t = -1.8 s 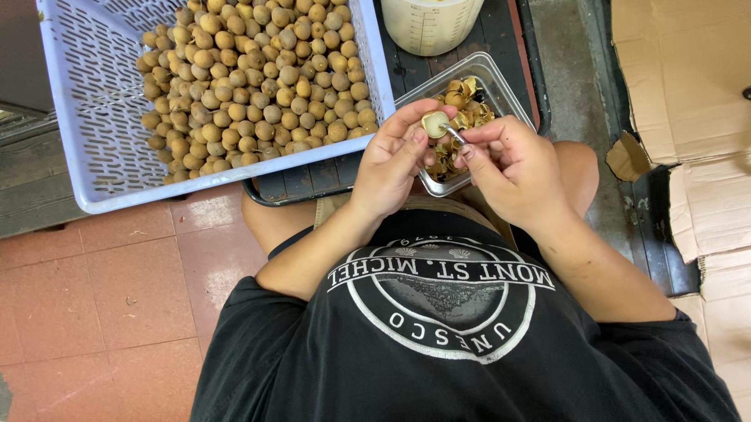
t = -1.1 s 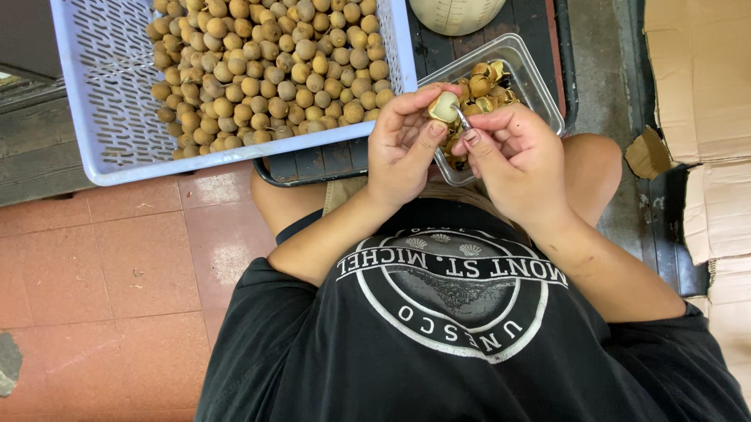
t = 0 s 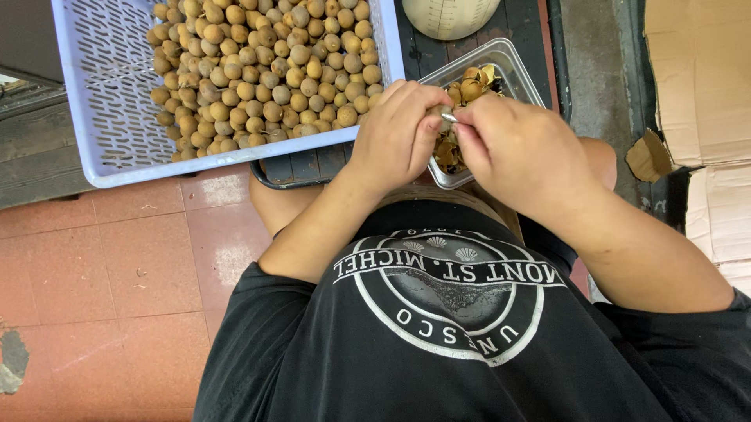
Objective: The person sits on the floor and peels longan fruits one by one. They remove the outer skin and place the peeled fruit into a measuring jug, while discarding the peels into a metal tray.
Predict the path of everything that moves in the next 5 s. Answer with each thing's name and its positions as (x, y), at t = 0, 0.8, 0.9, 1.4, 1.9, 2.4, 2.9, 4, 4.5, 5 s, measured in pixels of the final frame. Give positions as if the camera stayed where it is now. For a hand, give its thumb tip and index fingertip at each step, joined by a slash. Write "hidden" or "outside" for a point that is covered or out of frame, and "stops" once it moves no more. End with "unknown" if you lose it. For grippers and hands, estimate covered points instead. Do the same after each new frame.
small metal pitting tool: (449, 117) (447, 126) (457, 126) (448, 121) (455, 132) (474, 131) (471, 133) hidden hidden hidden
longan fruit: (440, 117) (437, 123) (446, 123) (435, 110) (441, 125) (451, 127) (445, 109) (462, 108) (447, 101) (456, 111)
left hand: (441, 112)/(443, 100) (436, 88)/(421, 137) (444, 94)/(424, 130) (420, 70)/(444, 116) (422, 99)/(444, 129) (446, 127)/(445, 128) (444, 123)/(452, 88) (439, 99)/(442, 89) (456, 110)/(461, 77) (455, 126)/(457, 95)
right hand: (460, 126)/(473, 118) (460, 135)/(465, 127) (464, 135)/(469, 126) (459, 120)/(450, 131) (463, 136)/(459, 144) (488, 136)/(486, 145) (479, 138)/(463, 105) (480, 107)/(472, 79) (493, 96)/(484, 72) (483, 132)/(466, 94)

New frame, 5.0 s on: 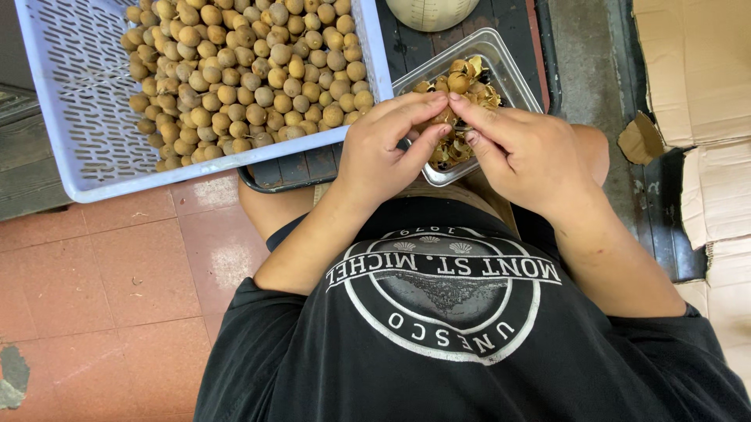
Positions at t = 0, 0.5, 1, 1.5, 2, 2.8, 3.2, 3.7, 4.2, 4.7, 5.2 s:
small metal pitting tool: hidden hidden (481, 109) (465, 132) (482, 115) (504, 92) (535, 95) (520, 100) (533, 124) (497, 132) hidden
longan fruit: (444, 115) (447, 118) (433, 104) (437, 116) (435, 118) hidden hidden hidden hidden hidden hidden
longan fruit: hidden hidden hidden hidden hidden hidden hidden hidden hidden (324, 25) (433, 119)
clear rectangular peel tray: (466, 105) (466, 105) (466, 105) (466, 105) (466, 105) (452, 103) (454, 106) (450, 91) (445, 100) stops
left hand: (443, 129)/(443, 98) (436, 123)/(437, 104) (423, 109)/(440, 83) (439, 133)/(419, 65) (450, 133)/(436, 90) unknown
right hand: (472, 135)/(453, 97) (479, 126)/(463, 101) (488, 115)/(479, 86) (470, 137)/(454, 97) (466, 133)/(452, 101) (513, 99)/(507, 76) (520, 108)/(533, 65) (509, 108)/(512, 94) (524, 139)/(534, 101) (501, 145)/(491, 122) (474, 144)/(446, 101)

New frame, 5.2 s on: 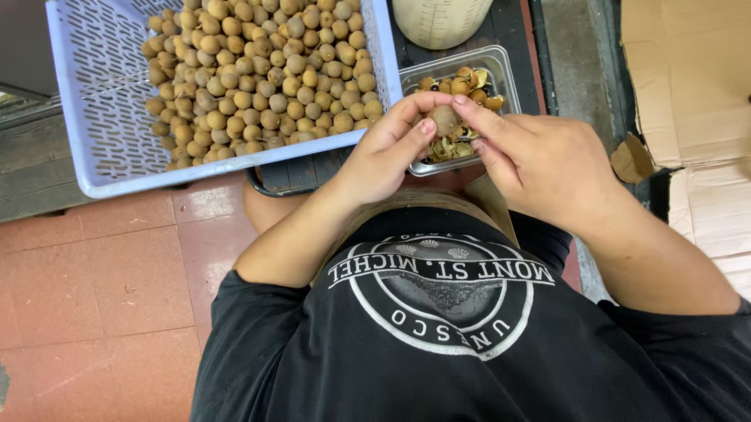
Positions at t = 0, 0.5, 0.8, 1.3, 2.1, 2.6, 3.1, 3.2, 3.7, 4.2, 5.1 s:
small metal pitting tool: hidden hidden hidden hidden (471, 122) (464, 119) (457, 128) (451, 128) (469, 118) (464, 128) hidden
longan fruit: (442, 120) (442, 112) (439, 107) (444, 108) (451, 109) (445, 113) (444, 125) (440, 127) (462, 116) (455, 125) (425, 107)
left hand: (432, 121)/(455, 100) (439, 117)/(451, 97) (443, 111)/(450, 93) (446, 143)/(447, 144) (442, 123)/(452, 87) (443, 128)/(446, 93) (435, 109)/(448, 115) (439, 94)/(447, 127) (458, 104)/(463, 99) (452, 100)/(449, 123) (413, 75)/(439, 107)
right hand: (480, 142)/(456, 102) (474, 136)/(453, 101) (469, 126)/(451, 94) (474, 103)/(466, 87) (485, 136)/(482, 127) (476, 132)/(476, 122) (462, 141)/(472, 134) (464, 141)/(475, 135) (477, 129)/(488, 128) (476, 133)/(481, 133) (459, 118)/(447, 129)

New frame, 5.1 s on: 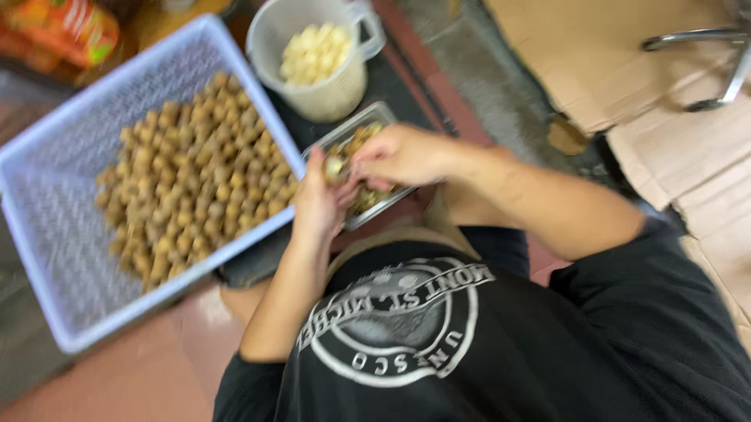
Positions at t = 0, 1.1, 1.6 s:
left hand: (315, 147)/(348, 164) (331, 184)/(326, 167) (326, 180)/(323, 167)
right hand: (359, 171)/(356, 181) (362, 183)/(334, 168) (354, 179)/(337, 165)

